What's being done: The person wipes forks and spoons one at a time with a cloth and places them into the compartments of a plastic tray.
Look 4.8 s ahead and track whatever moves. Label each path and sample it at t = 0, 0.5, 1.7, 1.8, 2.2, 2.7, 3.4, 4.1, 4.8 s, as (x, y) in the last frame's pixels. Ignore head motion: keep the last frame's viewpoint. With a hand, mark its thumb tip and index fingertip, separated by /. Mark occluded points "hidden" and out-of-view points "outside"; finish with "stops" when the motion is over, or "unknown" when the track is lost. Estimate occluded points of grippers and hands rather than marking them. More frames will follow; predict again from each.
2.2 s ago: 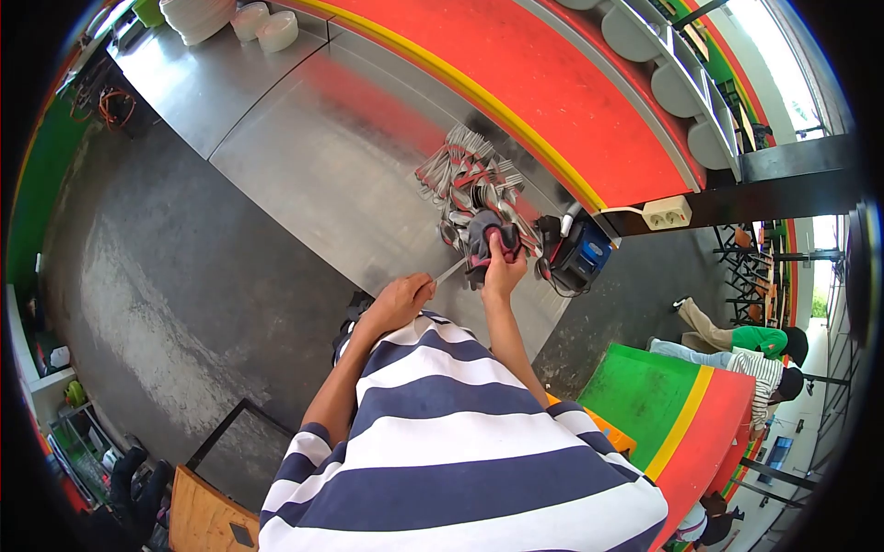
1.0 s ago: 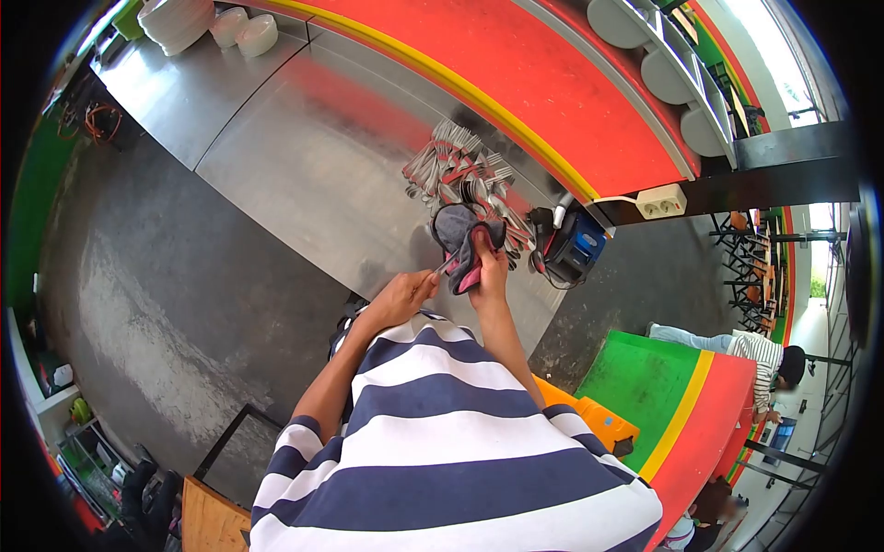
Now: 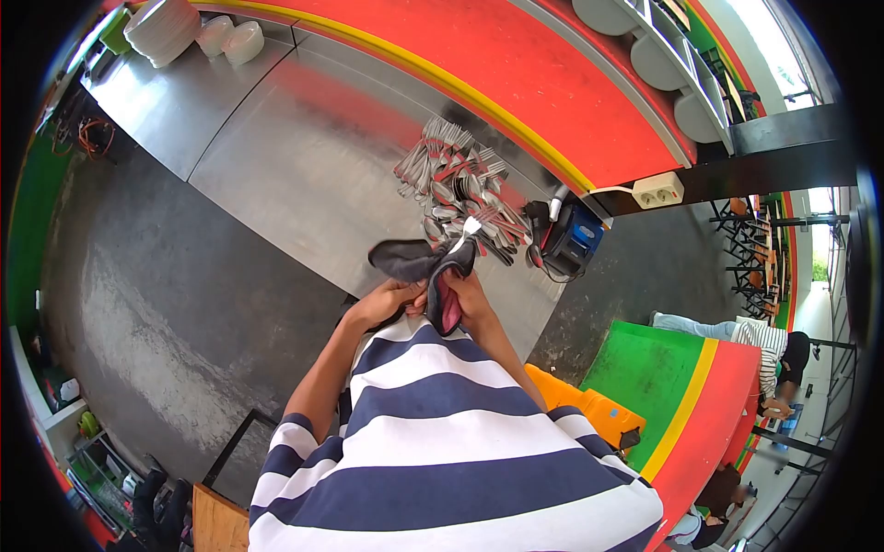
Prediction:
grey and pink cloth: (431, 272) (433, 260) (507, 233) (480, 247) (419, 282) stops
metal fork: (457, 246) (456, 231) (452, 243) (447, 246) (446, 231) (464, 205) (725, 29) (692, 34) (683, 31)
left hand: (425, 281)/(418, 302) (428, 277)/(420, 286) (429, 281)/(425, 300) (430, 277)/(427, 297) (427, 269)/(427, 287) (451, 242)/(448, 263) (709, 54)/(693, 45) (675, 48)/(675, 42) (672, 44)/(672, 39)
right hand: (448, 269)/(436, 252) (443, 246)/(444, 241) (529, 220)/(524, 215) (505, 232)/(499, 228) (432, 258)/(427, 244) (466, 225)/(460, 213) (715, 41)/(706, 39) (676, 46)/(676, 46) (672, 45)/(672, 45)

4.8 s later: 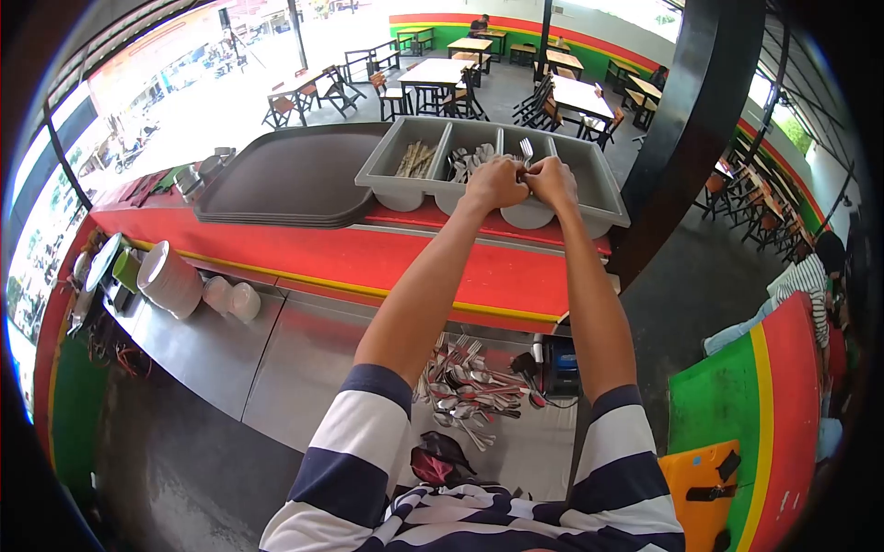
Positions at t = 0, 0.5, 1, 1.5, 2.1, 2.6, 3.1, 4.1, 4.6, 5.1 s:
grey and pink cloth: (439, 460) (439, 460) (439, 460) (429, 455) (430, 452) (432, 448) (451, 446) (449, 439) (437, 450) (449, 455)
metal fork: hidden hidden hidden hidden (400, 368) (400, 370) (405, 406) (446, 482) (415, 456) (447, 475)
left hand: (522, 186)/(523, 174) (514, 172)/(521, 162) (425, 363)/(427, 358) (408, 388)/(398, 382) (402, 382)/(396, 384) (407, 390)/(401, 392) (406, 424)/(402, 418) (448, 498)/(448, 502) (421, 473)/(428, 474) (451, 485)/(456, 488)
right hand: (527, 179)/(530, 175) (527, 171)/(533, 171) (462, 383)/(463, 378) (420, 463)/(428, 436) (423, 455)/(438, 436) (425, 449)/(442, 429) (458, 441)/(457, 433) (447, 436)/(452, 422) (442, 450)/(435, 443) (443, 454)/(445, 449)

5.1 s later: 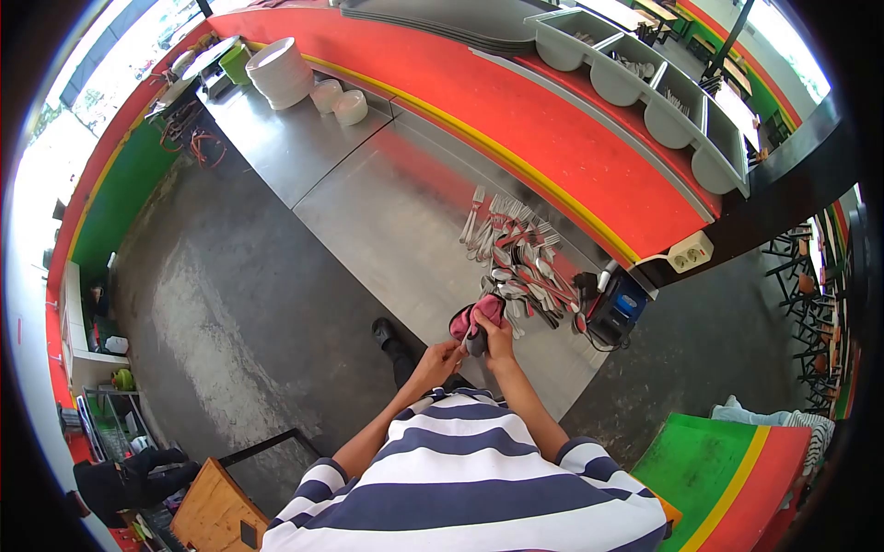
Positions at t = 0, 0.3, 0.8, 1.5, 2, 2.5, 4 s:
grey and pink cloth: (478, 320) (489, 309) (496, 305) (486, 319) (494, 307) (498, 314) (484, 320)
metal fork: (467, 335) (472, 333) (467, 315) (480, 323) (475, 327) (470, 332) (473, 320)
left hand: (464, 348)/(465, 355) (467, 351)/(468, 360) (461, 334)/(464, 345) (470, 338)/(470, 348) (468, 340)/(465, 353) (450, 356)/(448, 357) (472, 334)/(467, 327)
right hand: (476, 312)/(479, 309) (487, 299)/(495, 291) (508, 297)/(501, 292) (485, 309)/(488, 306) (498, 295)/(499, 292) (506, 298)/(502, 296) (477, 313)/(483, 307)

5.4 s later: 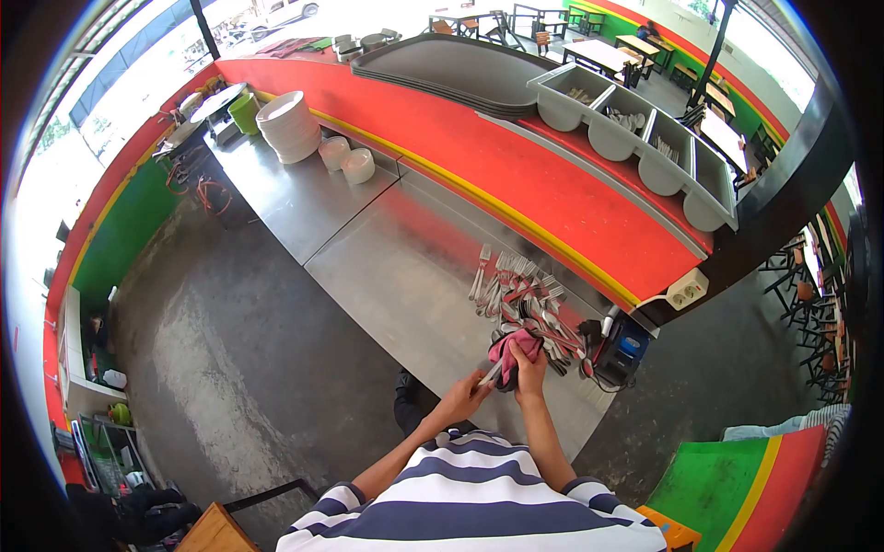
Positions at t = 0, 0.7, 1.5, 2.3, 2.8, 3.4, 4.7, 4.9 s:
grey and pink cloth: (514, 355) (529, 356) (479, 368) (479, 368) (479, 368) (479, 368) (469, 360) (466, 356)
metal fork: (493, 371) (489, 365) (491, 347) (633, 204) (685, 143) (678, 149) hidden hidden
left hand: (490, 383)/(487, 383) (468, 384)/(475, 394) (484, 358)/(489, 374) (608, 234)/(604, 234) (681, 150)/(673, 147) (676, 160)/(671, 152) (467, 321)/(468, 319) (463, 305)/(462, 303)
right hand: (513, 341)/(520, 333) (534, 343)/(539, 339) (490, 350)/(486, 350) (620, 222)/(619, 219) (685, 139)/(686, 140) (683, 152)/(683, 153) (460, 387)/(470, 350) (461, 369)/(471, 339)

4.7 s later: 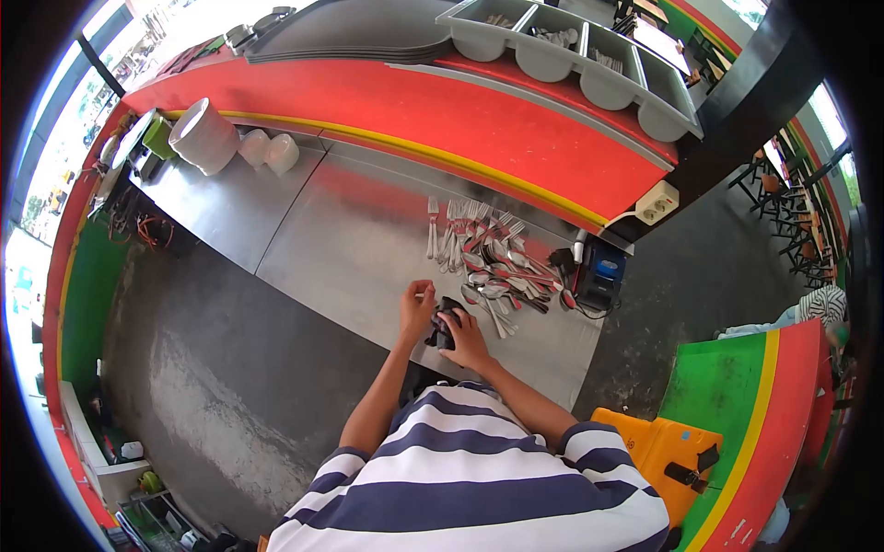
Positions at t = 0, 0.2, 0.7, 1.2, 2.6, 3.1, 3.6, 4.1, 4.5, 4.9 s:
grey and pink cloth: (445, 323) (441, 319) (420, 300) (429, 289) (498, 308) (502, 330) (496, 321) (500, 323) (490, 343) (512, 316)
metal fork: (431, 230) (431, 230) (426, 223) (401, 238) (473, 301) (508, 321) (482, 344) (473, 329) (492, 332) (496, 352)
left hand: (431, 285)/(431, 283) (423, 267)/(421, 266) (427, 249)/(420, 245) (398, 264)/(401, 267) (457, 319)/(464, 336) (489, 349)/(491, 356) (469, 356)/(472, 364) (462, 348)/(468, 359) (478, 354)/(487, 370) (487, 364)/(488, 381)
right hand: (443, 353)/(442, 313) (439, 334)/(441, 301) (414, 307)/(431, 281) (425, 282)/(435, 277) (517, 301)/(503, 297) (505, 319)/(505, 315) (510, 305)/(505, 303) (521, 309)/(501, 307) (491, 341)/(492, 326) (513, 311)/(523, 301)

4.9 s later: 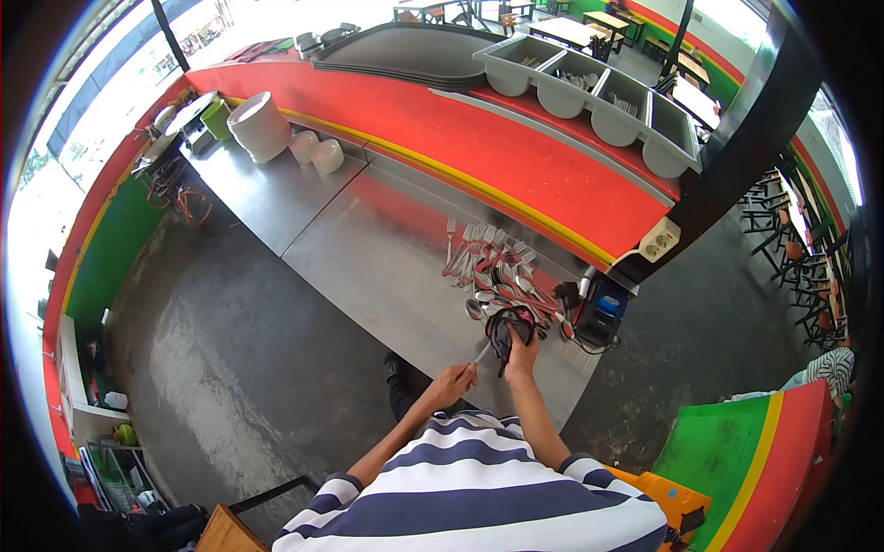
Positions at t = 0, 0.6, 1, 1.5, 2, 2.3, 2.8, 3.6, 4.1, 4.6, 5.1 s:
grey and pink cloth: (508, 331) (501, 331) (488, 348) (523, 315) (481, 344) (494, 335) (514, 334) (490, 338) stops
metal fork: (483, 352) (460, 327) (484, 336) (484, 353) (480, 341) (481, 339) (480, 354) (514, 303) (613, 155) (644, 98) (635, 111)
left hand: (474, 366)/(473, 385) (448, 346)/(458, 361) (479, 359)/(476, 379) (473, 376)/(466, 388) (469, 353)/(467, 373) (476, 353)/(478, 370) (465, 372)/(460, 387) (508, 323)/(509, 330) (593, 190)/(585, 189) (633, 103)/(632, 103) (635, 115)/(628, 113)
right hand: (509, 325)/(521, 319) (517, 322)/(511, 318) (486, 342)/(490, 336) (528, 303)/(540, 299) (485, 345)/(487, 336) (492, 331)/(500, 326) (523, 323)/(526, 322) (513, 306)/(506, 305) (602, 173)/(598, 165) (645, 89)/(649, 85) (638, 108)/(647, 110)

